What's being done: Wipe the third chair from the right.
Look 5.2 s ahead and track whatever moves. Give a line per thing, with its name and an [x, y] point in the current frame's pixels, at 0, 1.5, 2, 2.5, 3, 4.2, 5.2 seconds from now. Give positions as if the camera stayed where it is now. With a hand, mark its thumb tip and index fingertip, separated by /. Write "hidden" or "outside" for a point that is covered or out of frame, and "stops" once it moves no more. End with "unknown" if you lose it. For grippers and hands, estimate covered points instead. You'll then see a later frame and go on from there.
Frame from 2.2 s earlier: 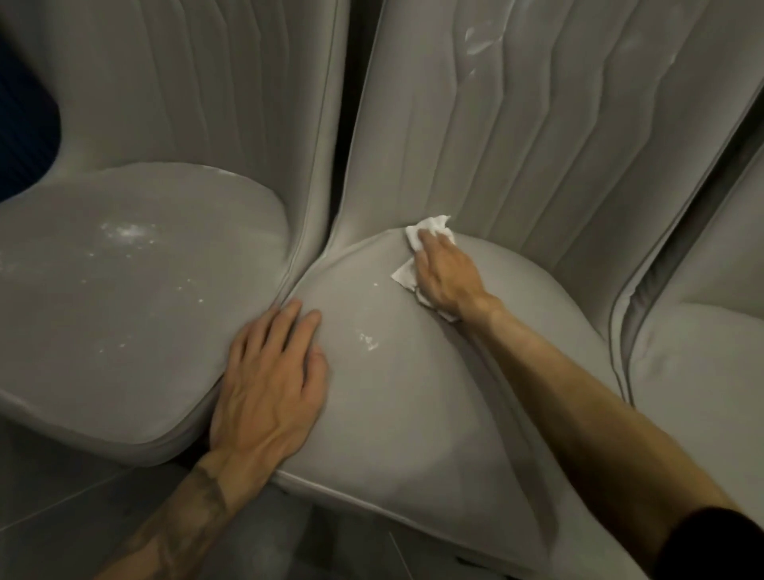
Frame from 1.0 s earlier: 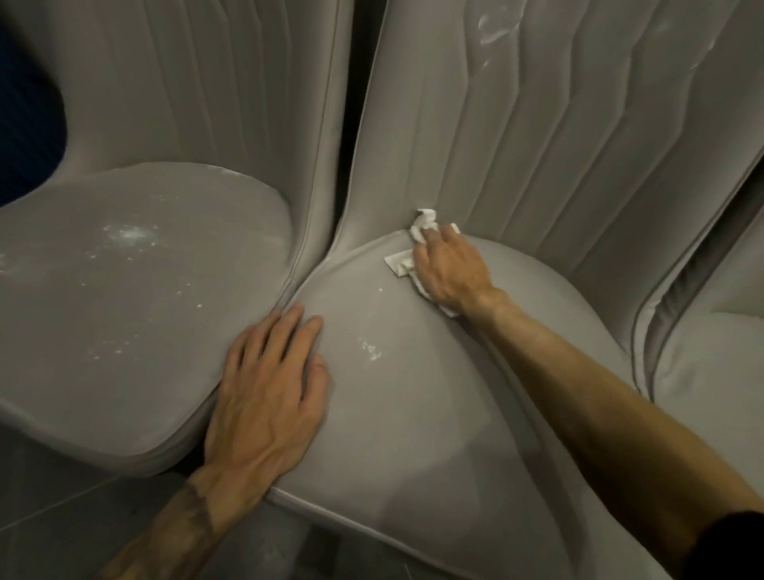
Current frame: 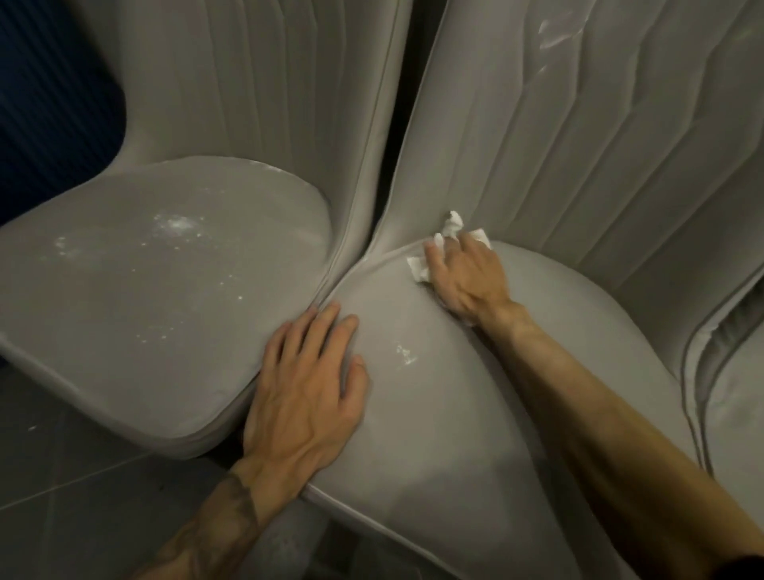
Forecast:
white cleaning cloth: [446, 254] [310, 407] [324, 371] [341, 323] [391, 287] [699, 43] [666, 167]
left hand: [353, 360]/[347, 324] [258, 346]/[274, 324] [289, 369]/[294, 331] [317, 358]/[311, 326] [374, 229]/[368, 203] [491, 37]/outside [490, 39]/outside
right hand: [433, 252]/[442, 253] [322, 397]/[299, 357] [338, 368]/[322, 328] [346, 327]/[333, 291] [404, 277]/[395, 252] [718, 44]/outside [631, 185]/[673, 128]

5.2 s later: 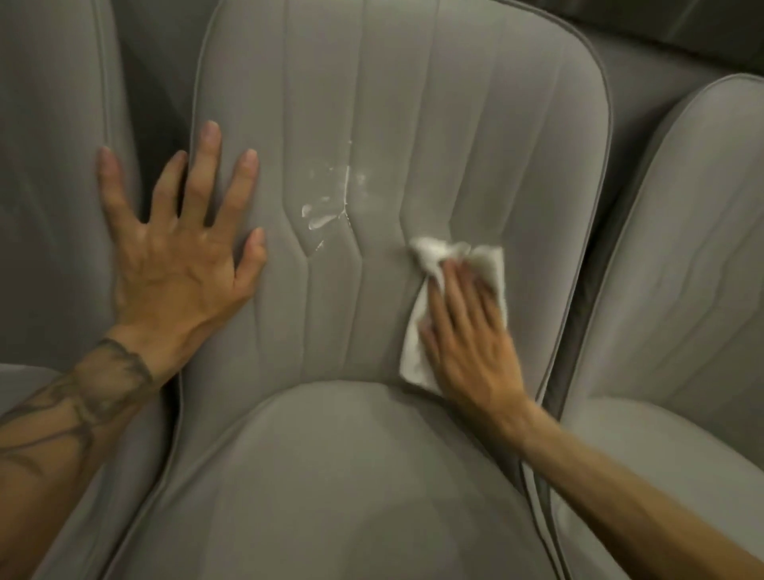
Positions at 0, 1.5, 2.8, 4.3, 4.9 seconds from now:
white cleaning cloth: [451, 305] [444, 352] [403, 86] [338, 83] [261, 155]
left hand: [249, 226]/[234, 152] [251, 226]/[236, 151] [249, 225]/[233, 151] [239, 222]/[221, 150] [189, 213]/[172, 139]
right hand: [431, 321]/[445, 274] [435, 371]/[439, 328] [399, 39]/outside [322, 26]/outside [237, 149]/[251, 79]

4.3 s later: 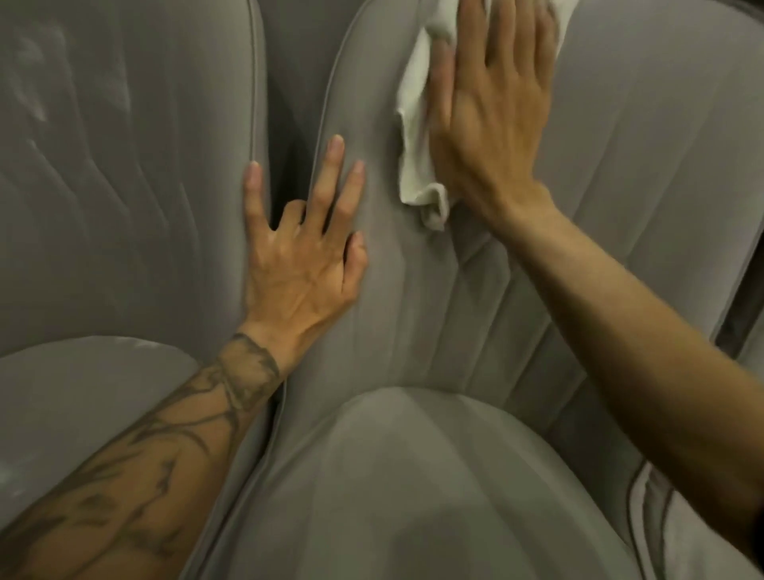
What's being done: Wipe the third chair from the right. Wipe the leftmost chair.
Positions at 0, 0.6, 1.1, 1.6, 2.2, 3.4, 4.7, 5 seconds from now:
white cleaning cloth: [460, 90] [378, 166] [388, 222] [396, 278] [391, 350] [320, 257] [188, 472] outside
left hand: [350, 230]/[341, 161] [308, 220]/[301, 152] [289, 221]/[273, 156] [281, 219]/[272, 160] [283, 219]/[273, 159] [257, 325]/[226, 252] outside/[136, 515] outside
right hand: [454, 34]/outside [357, 160]/[377, 91] [363, 233]/[379, 174] [376, 290]/[388, 242] [389, 373]/[376, 340] [293, 259]/[287, 204] [226, 447]/[186, 398] [80, 563]/[93, 470]

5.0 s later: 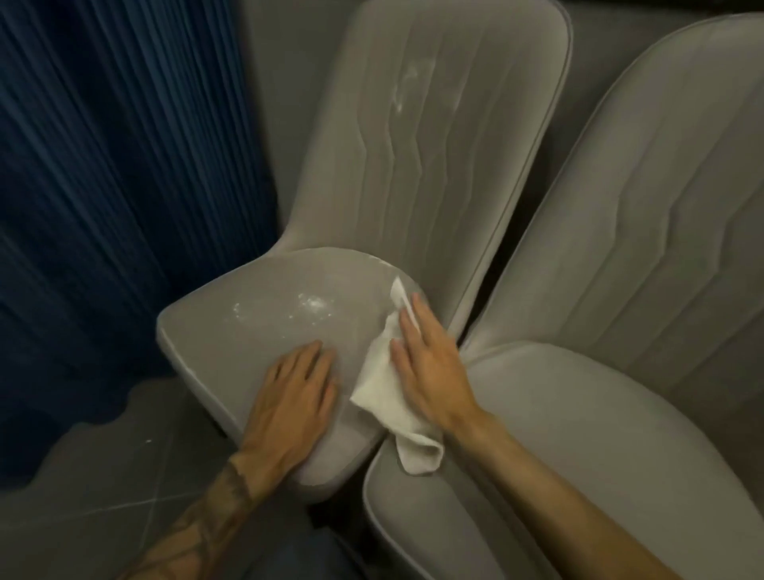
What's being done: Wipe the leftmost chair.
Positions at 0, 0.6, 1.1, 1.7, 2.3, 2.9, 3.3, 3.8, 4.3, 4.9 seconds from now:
white cleaning cloth: [394, 377] [382, 347] [349, 340] [364, 328] [270, 357] [330, 369] [348, 334] [386, 327] [387, 322] [352, 299]
left hand: [331, 382]/[324, 361] [245, 333]/[247, 316] [244, 295]/[243, 277] [239, 288]/[247, 277] [228, 290]/[244, 276] stops
right hand: [395, 339]/[404, 299] [370, 325]/[392, 306] [338, 338]/[357, 311] [361, 321]/[384, 303] [261, 354]/[297, 331] [332, 360]/[365, 340] [348, 328]/[374, 312] [386, 316]/[410, 306] [393, 313]/[413, 308] [352, 292]/[363, 295]

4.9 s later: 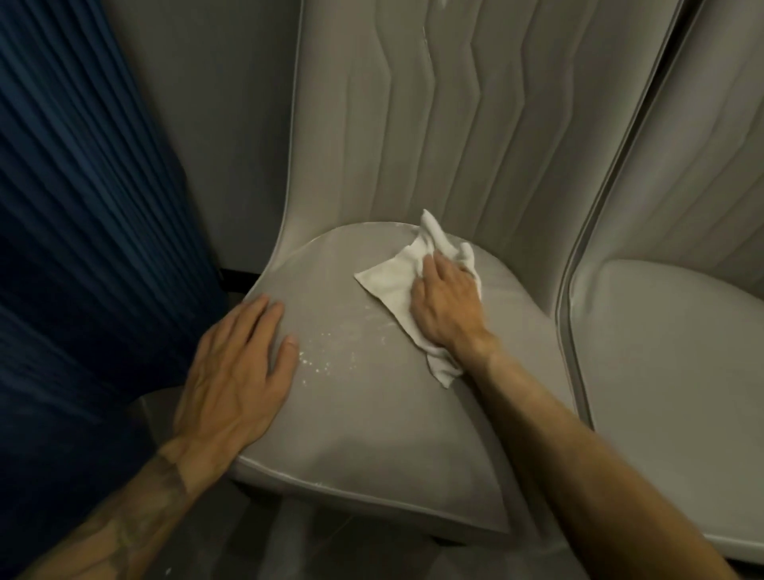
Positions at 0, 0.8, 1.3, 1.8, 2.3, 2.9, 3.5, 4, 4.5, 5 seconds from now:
white cleaning cloth: [423, 287] [443, 267] [406, 255] [374, 252] [385, 255] [375, 250] [336, 263] [341, 257] [390, 271] [371, 329]
left hand: [290, 339]/[276, 305] [287, 336]/[276, 305] [290, 334]/[278, 307] [289, 336]/[279, 307] [288, 336]/[279, 307] [287, 334]/[278, 307] [286, 337]/[278, 307] [286, 336]/[278, 306] [259, 337]/[260, 317] [241, 330]/[252, 330]
right hand: [427, 278]/[429, 277] [450, 260]/[456, 265] [405, 239]/[420, 243] [378, 235]/[387, 237] [392, 236]/[397, 236] [365, 230]/[374, 234] [327, 248]/[335, 255] [336, 241]/[343, 246] [385, 271]/[382, 246] [373, 332]/[378, 293]

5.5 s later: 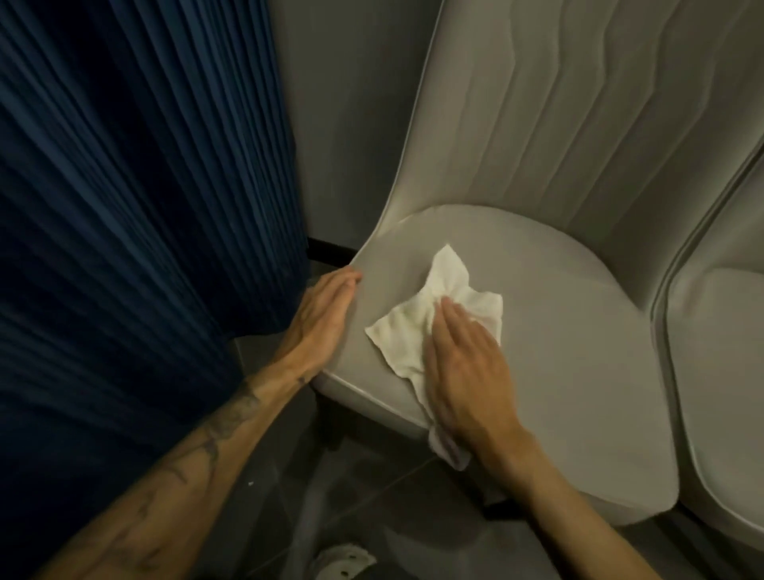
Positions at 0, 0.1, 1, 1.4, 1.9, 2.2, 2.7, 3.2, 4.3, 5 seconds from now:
white cleaning cloth: [436, 332] [378, 334] [371, 348] [362, 286] [474, 233] [474, 222] [616, 62] outside outside outside
left hand: [345, 280]/[359, 273] [347, 283]/[360, 272] [352, 293]/[349, 276] [346, 272]/[339, 245] [419, 212]/[412, 186] [440, 171]/[424, 151] [501, 24]/outside [502, 22]/outside outside outside
right hand: [436, 343]/[443, 306] [375, 377]/[382, 345] [345, 352]/[349, 306] [336, 285]/[332, 259] [473, 223]/[466, 222] [483, 195]/[476, 202] [627, 75]/[677, 25] outside [662, 10]/outside outside

